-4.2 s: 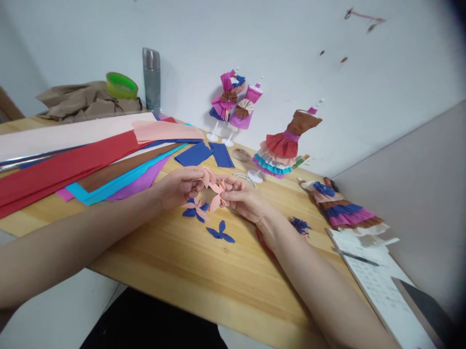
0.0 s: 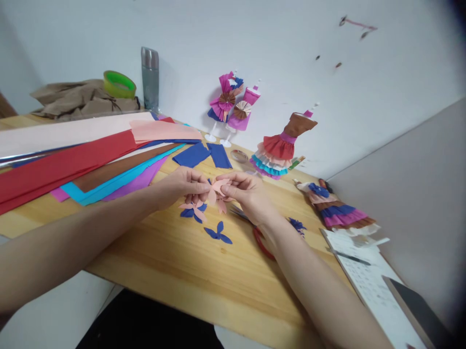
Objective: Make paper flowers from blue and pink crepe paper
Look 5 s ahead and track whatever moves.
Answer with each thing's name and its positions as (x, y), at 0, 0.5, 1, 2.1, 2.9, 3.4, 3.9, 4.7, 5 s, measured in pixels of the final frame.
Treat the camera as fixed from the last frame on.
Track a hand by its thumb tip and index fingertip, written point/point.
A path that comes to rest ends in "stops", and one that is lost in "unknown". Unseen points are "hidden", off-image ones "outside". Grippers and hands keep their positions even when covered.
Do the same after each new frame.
pink crepe paper petal cutout: (215, 189) (208, 191) (213, 196) (206, 195) (198, 205) stops
left hand: (212, 190)/(204, 198) (211, 184)/(206, 192) (212, 193)/(206, 199) (211, 201)/(204, 200) (200, 205)/(194, 203) (198, 208)/(190, 209) (191, 207)/(189, 208) (193, 208)/(189, 212) (194, 209)/(189, 212)
right hand: (218, 190)/(217, 181) (217, 195)/(213, 195) (217, 190)/(210, 175) (208, 193)/(216, 195) (198, 200)/(205, 202) (197, 202)/(203, 205) (200, 203)/(202, 206) (204, 207)/(200, 209) (205, 205)/(202, 207)

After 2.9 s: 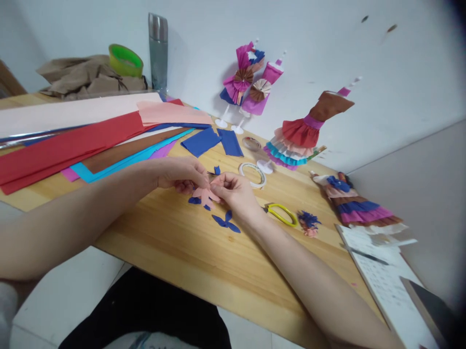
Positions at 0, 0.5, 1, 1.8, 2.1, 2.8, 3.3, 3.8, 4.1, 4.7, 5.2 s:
pink crepe paper petal cutout: (207, 191) (205, 194) (205, 194) (205, 194) (204, 193) (204, 182) (202, 175) (202, 180) (203, 181) (199, 188) (199, 187)
left hand: (209, 191)/(202, 188) (206, 194)/(198, 194) (199, 193)/(196, 194) (201, 194)/(196, 198) (202, 195)/(197, 197) (206, 181)/(199, 183) (210, 176)/(196, 177) (208, 181)/(197, 183) (208, 182)/(198, 185) (201, 187)/(198, 193) (200, 187)/(196, 191)
right hand: (206, 186)/(213, 188) (205, 188)/(212, 191) (208, 190)/(210, 193) (212, 193)/(208, 195) (213, 192)/(209, 194) (219, 184)/(216, 184) (210, 192)/(205, 192) (207, 193)/(205, 199) (206, 194)/(207, 200) (207, 195)/(207, 200) (219, 191)/(216, 198)

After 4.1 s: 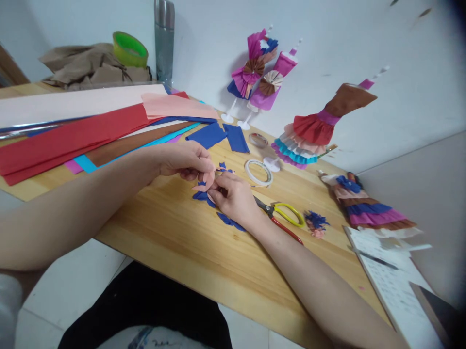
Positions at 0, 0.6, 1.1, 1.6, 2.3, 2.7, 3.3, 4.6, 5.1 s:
pink crepe paper petal cutout: (209, 177) (205, 184) (205, 183) (206, 181) (210, 192) (210, 190) (211, 188) stops
pink crepe paper petal cutout: (203, 189) (207, 191) (210, 193) (214, 197) (214, 197) hidden hidden hidden hidden
left hand: (214, 178)/(204, 181) (206, 184)/(203, 189) (206, 183)/(201, 187) (218, 183)/(208, 186) (209, 193)/(205, 198) (206, 195)/(205, 204) (206, 192)/(203, 197) stops
right hand: (211, 190)/(212, 196) (212, 191)/(212, 197) (224, 188)/(221, 195) (217, 186)/(215, 167) (214, 190)/(218, 195) (217, 193)/(220, 201) (218, 190)/(222, 197) (215, 192)/(221, 198) (215, 191)/(216, 197)

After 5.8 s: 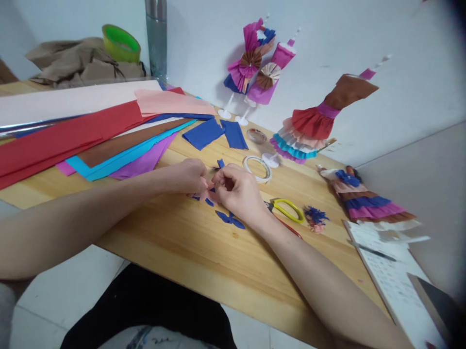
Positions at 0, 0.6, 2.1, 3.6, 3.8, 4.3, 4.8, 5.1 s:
left hand: (205, 190)/(200, 198) (204, 194)/(200, 195) (201, 190)/(200, 193) (201, 175)/(203, 180) (205, 173)/(201, 183) (207, 171)/(204, 182) (207, 172)/(199, 180) (203, 173)/(205, 177)
right hand: (221, 186)/(214, 188) (218, 192)/(208, 193) (217, 193)/(210, 199) (214, 194)/(209, 189) (216, 193)/(217, 194) (213, 191)/(216, 195) stops

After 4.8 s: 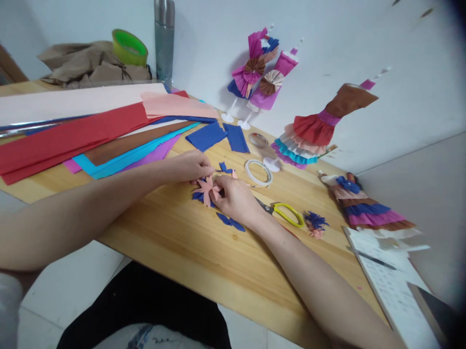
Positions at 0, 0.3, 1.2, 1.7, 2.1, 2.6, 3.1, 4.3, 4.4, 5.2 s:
left hand: (209, 173)/(201, 182) (205, 175)/(208, 179) (216, 183)/(200, 185) (205, 177)/(200, 182) (209, 176)/(204, 179) (205, 191)/(206, 195) (204, 186)/(208, 192) (204, 172)/(205, 179) (204, 173)/(206, 178) (208, 184)/(204, 190)
right hand: (215, 193)/(216, 197) (213, 196)/(216, 199) (212, 193)/(214, 195) (216, 188)/(218, 191) (215, 188)/(216, 192) (225, 184)/(218, 179) (216, 191)/(213, 195) (214, 192)/(207, 191) (214, 188)/(214, 195) (216, 190)/(219, 195)

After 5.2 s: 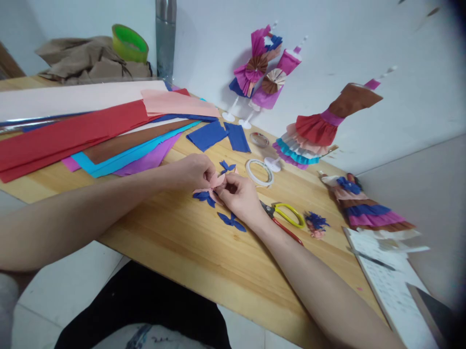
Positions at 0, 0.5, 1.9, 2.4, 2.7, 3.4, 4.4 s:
pink crepe paper petal cutout: (216, 183) (214, 189) (212, 191) (208, 189) (208, 190) (213, 194) (214, 187)
left hand: (209, 183)/(205, 189) (210, 190)/(206, 193) (191, 194)/(207, 207) (207, 184)/(204, 186) (204, 181)/(207, 185) (205, 186)/(206, 194) (214, 186)/(205, 201)
right hand: (217, 190)/(220, 195) (223, 193)/(215, 196) (227, 194)/(217, 197) (213, 191)/(208, 190) (216, 195)/(214, 194) (225, 197)/(220, 195) (217, 193)/(212, 183)

